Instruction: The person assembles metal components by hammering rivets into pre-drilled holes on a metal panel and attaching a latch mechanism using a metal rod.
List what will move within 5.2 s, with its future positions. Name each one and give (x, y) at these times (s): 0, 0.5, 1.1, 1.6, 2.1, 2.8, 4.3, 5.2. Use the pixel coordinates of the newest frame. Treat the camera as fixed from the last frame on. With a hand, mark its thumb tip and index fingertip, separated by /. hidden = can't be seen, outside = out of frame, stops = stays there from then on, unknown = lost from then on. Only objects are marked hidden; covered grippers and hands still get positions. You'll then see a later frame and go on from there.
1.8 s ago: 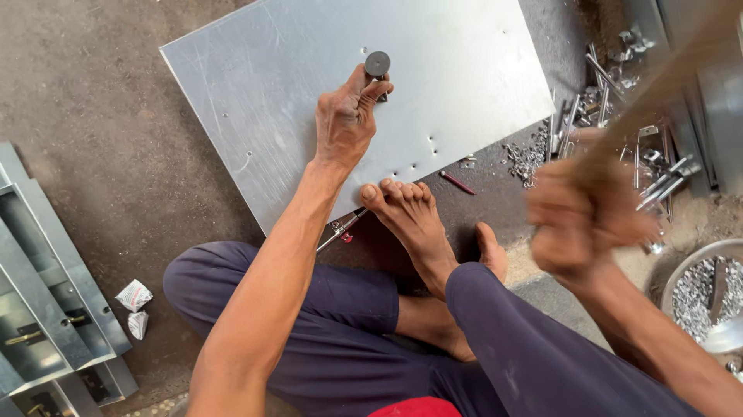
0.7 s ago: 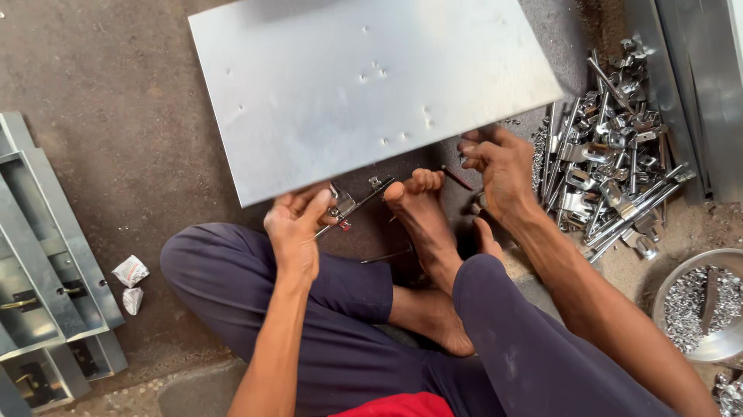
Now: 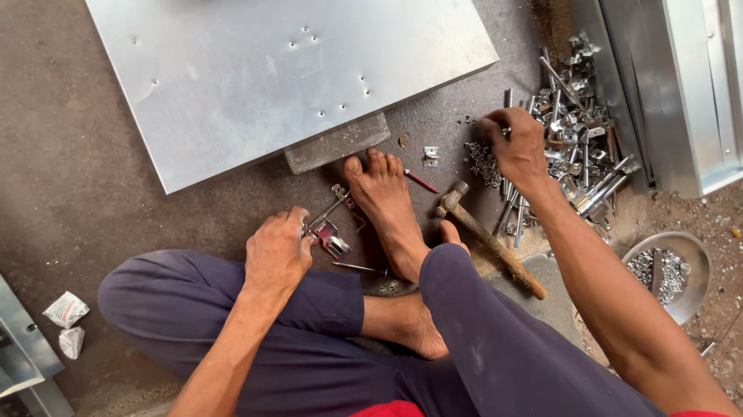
sheet metal door panel: (290, 58) (290, 58) (290, 58) (290, 58) (290, 58) outside (265, 18) (264, 66)
small shiny latch bracket: (304, 228) (296, 200) (358, 178) (363, 187) (339, 105) (348, 91) hidden hidden
grey rectangular anvil block: (337, 142) (337, 142) (337, 142) (337, 142) (337, 142) (337, 142) (334, 127) (349, 130)
left hand: (308, 238)/(302, 216) (300, 213)/(292, 204) (363, 200)/(359, 180) (356, 202)/(357, 183) (326, 104)/(323, 101) (181, 155)/(174, 122) (271, 66)/(281, 70) (328, 146)/(326, 140)
right hand: (485, 123)/(487, 121) (461, 141)/(463, 139) (372, 197)/(370, 190) (373, 184)/(366, 173) (356, 99)/(358, 89) (333, 117)/(343, 73) (310, 124)/(349, 88) (424, 102)/(422, 107)

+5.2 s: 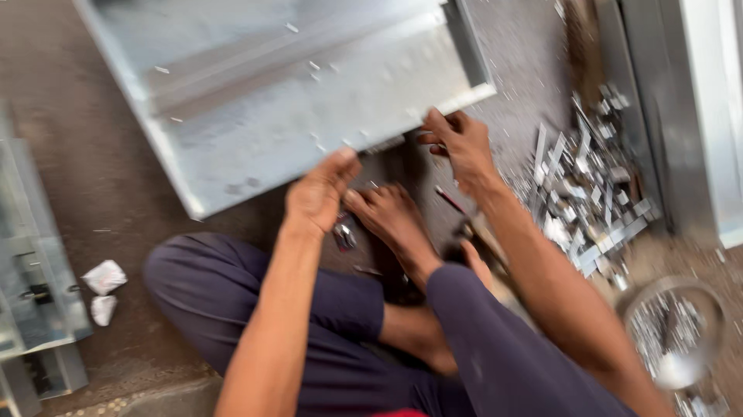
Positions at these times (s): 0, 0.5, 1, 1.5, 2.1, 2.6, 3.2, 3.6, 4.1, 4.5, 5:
sheet metal door panel: (284, 75) (272, 75) (275, 82) (273, 82) (282, 81) (308, 48) (333, 60) (329, 62) (324, 62) (327, 60) (343, 13)
wooden-handled hammer: (485, 237) (505, 240) (404, 148) (543, 51) (405, 122) (432, 46) (429, 123) (593, 219) (606, 221) (597, 204) (501, 232)
left hand: (339, 156)/(337, 149) (328, 147)/(321, 140) (325, 155)/(322, 144) (322, 153)/(315, 138) (303, 158)/(305, 152) (352, 144)/(340, 137) (338, 145)/(314, 126) (332, 148)/(320, 135) (332, 154)/(313, 137) (333, 156)/(317, 139) (439, 176)/(440, 161)
right hand: (434, 120)/(431, 124) (512, 265)/(522, 254) (429, 205)/(432, 206) (438, 198)/(445, 199) (423, 178)/(435, 189) (420, 129)/(439, 126) (455, 201)/(450, 200) (439, 211)/(443, 206) (493, 231)/(485, 224) (465, 223)/(465, 209) (514, 264)/(527, 260)

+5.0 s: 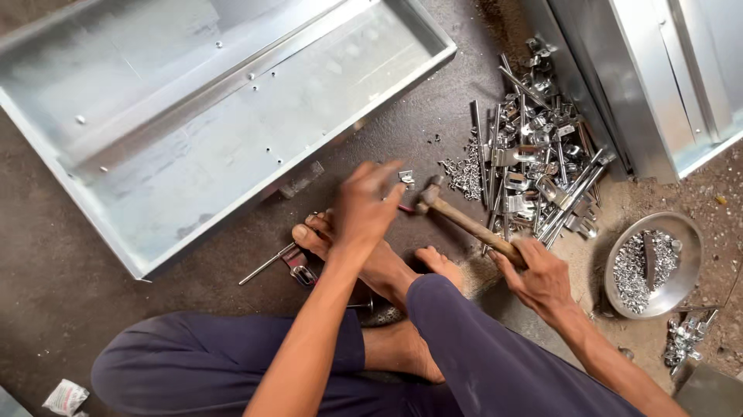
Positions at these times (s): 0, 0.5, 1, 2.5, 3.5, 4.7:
sheet metal door panel: (221, 114) (221, 114) (221, 114) (221, 114) hidden outside
small shiny latch catch: (406, 178) (390, 170) (385, 168) (390, 172) outside outside
left hand: (395, 188)/(393, 172) (387, 170)/(389, 164) (387, 175)/(379, 161) (385, 183)/(386, 173) unknown
right hand: (496, 252)/(508, 245) (452, 137)/(454, 126) (434, 141)/(434, 139) (405, 181)/(409, 168) (214, 9)/outside outside

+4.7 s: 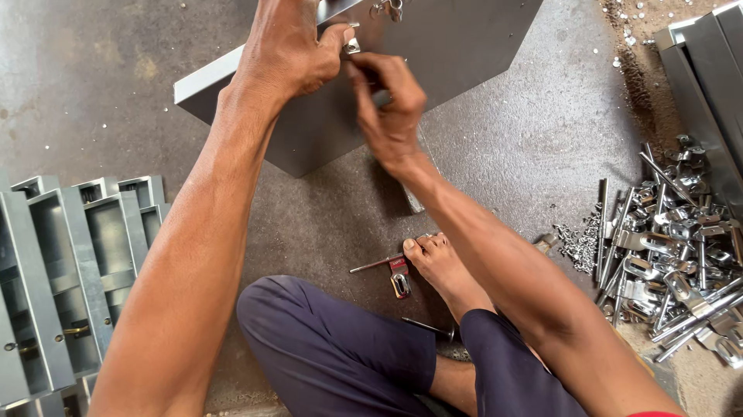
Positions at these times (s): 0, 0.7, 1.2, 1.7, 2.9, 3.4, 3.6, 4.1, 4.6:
sheet metal door panel: (371, 70) (374, 71) (376, 72) (376, 71) (391, 150) (390, 146) (396, 141) (409, 159) (406, 152)
wooden-handled hammer: (543, 244) hidden hidden hidden hidden (544, 284) (558, 294) (459, 226) (463, 225)
small shiny latch bracket: (388, 9) hidden hidden (374, 34) hidden hidden hidden hidden hidden
small shiny latch catch: (351, 45) (352, 36) (353, 30) hidden hidden hidden hidden hidden hidden
right hand: (357, 70)/(359, 59) (360, 133)/(353, 132) (345, 44)/(350, 32) (377, 79)/(380, 73) (459, 206)/(477, 203) (547, 308)/(573, 291) (577, 347)/(600, 335) (484, 283)/(491, 293) (500, 280)/(511, 282)

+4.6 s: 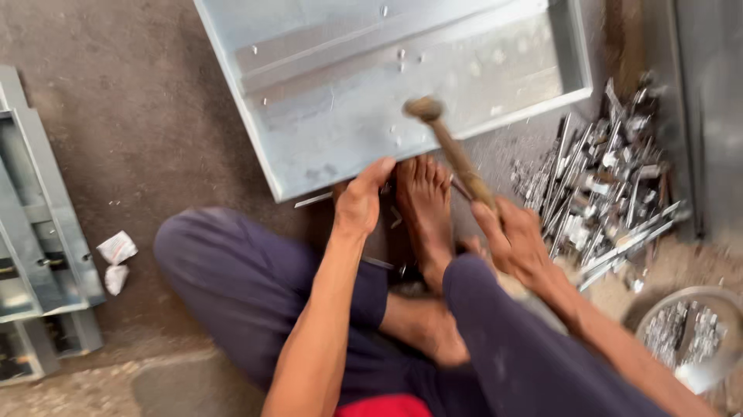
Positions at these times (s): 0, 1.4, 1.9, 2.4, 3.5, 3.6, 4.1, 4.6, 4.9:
sheet metal door panel: (395, 70) (418, 39) (425, 49) (403, 47) (415, 68) (406, 56) (425, 33) (420, 48) (417, 51)
wooden-handled hammer: (456, 160) hidden hidden (511, 197) (692, 271) (449, 173) (501, 176) (540, 220) (540, 220)
small shiny latch catch: hidden hidden hidden hidden hidden hidden hidden outside (302, 28)
left hand: (387, 166)/(377, 142) (379, 97)/(373, 101) (283, 90)/(236, 81) (324, 120)/(305, 122) (325, 129)/(306, 129) (320, 124)/(303, 123) (391, 144)/(370, 117) outside/(298, 11) (350, 204)/(350, 189)
right hand: (491, 216)/(494, 218) (399, 161)/(404, 124) (430, 152)/(439, 121) (530, 236)/(532, 234) (392, 186)/(392, 172) (439, 200)/(442, 188) (522, 215)/(540, 212) (474, 232)/(464, 168) (524, 151)/(484, 104)

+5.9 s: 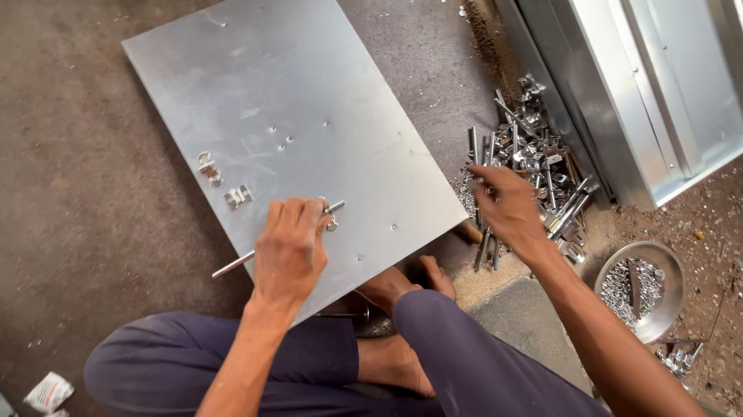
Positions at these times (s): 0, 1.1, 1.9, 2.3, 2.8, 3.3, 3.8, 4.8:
sheet metal door panel: (296, 151) (296, 151) (296, 151) (296, 151) (296, 151) (296, 151) (283, 158) (328, 150)
latch rod with hasp: (282, 239) (262, 156) (245, 150) (247, 150) (248, 157) (247, 159) (244, 168) (374, 233)
left hand: (321, 217)/(320, 202) (319, 138)/(317, 133) (268, 147)/(257, 140) (271, 148)/(259, 142) (267, 150)/(264, 144) (269, 152)/(267, 145) (230, 216)/(216, 189) (304, 304)/(314, 286)
right hand: (472, 187)/(469, 175) (455, 153)/(461, 152) (266, 130)/(274, 125) (268, 132)/(279, 121) (283, 150)/(284, 138) (277, 153)/(291, 117) (278, 158)/(270, 142) (374, 183)/(341, 178)

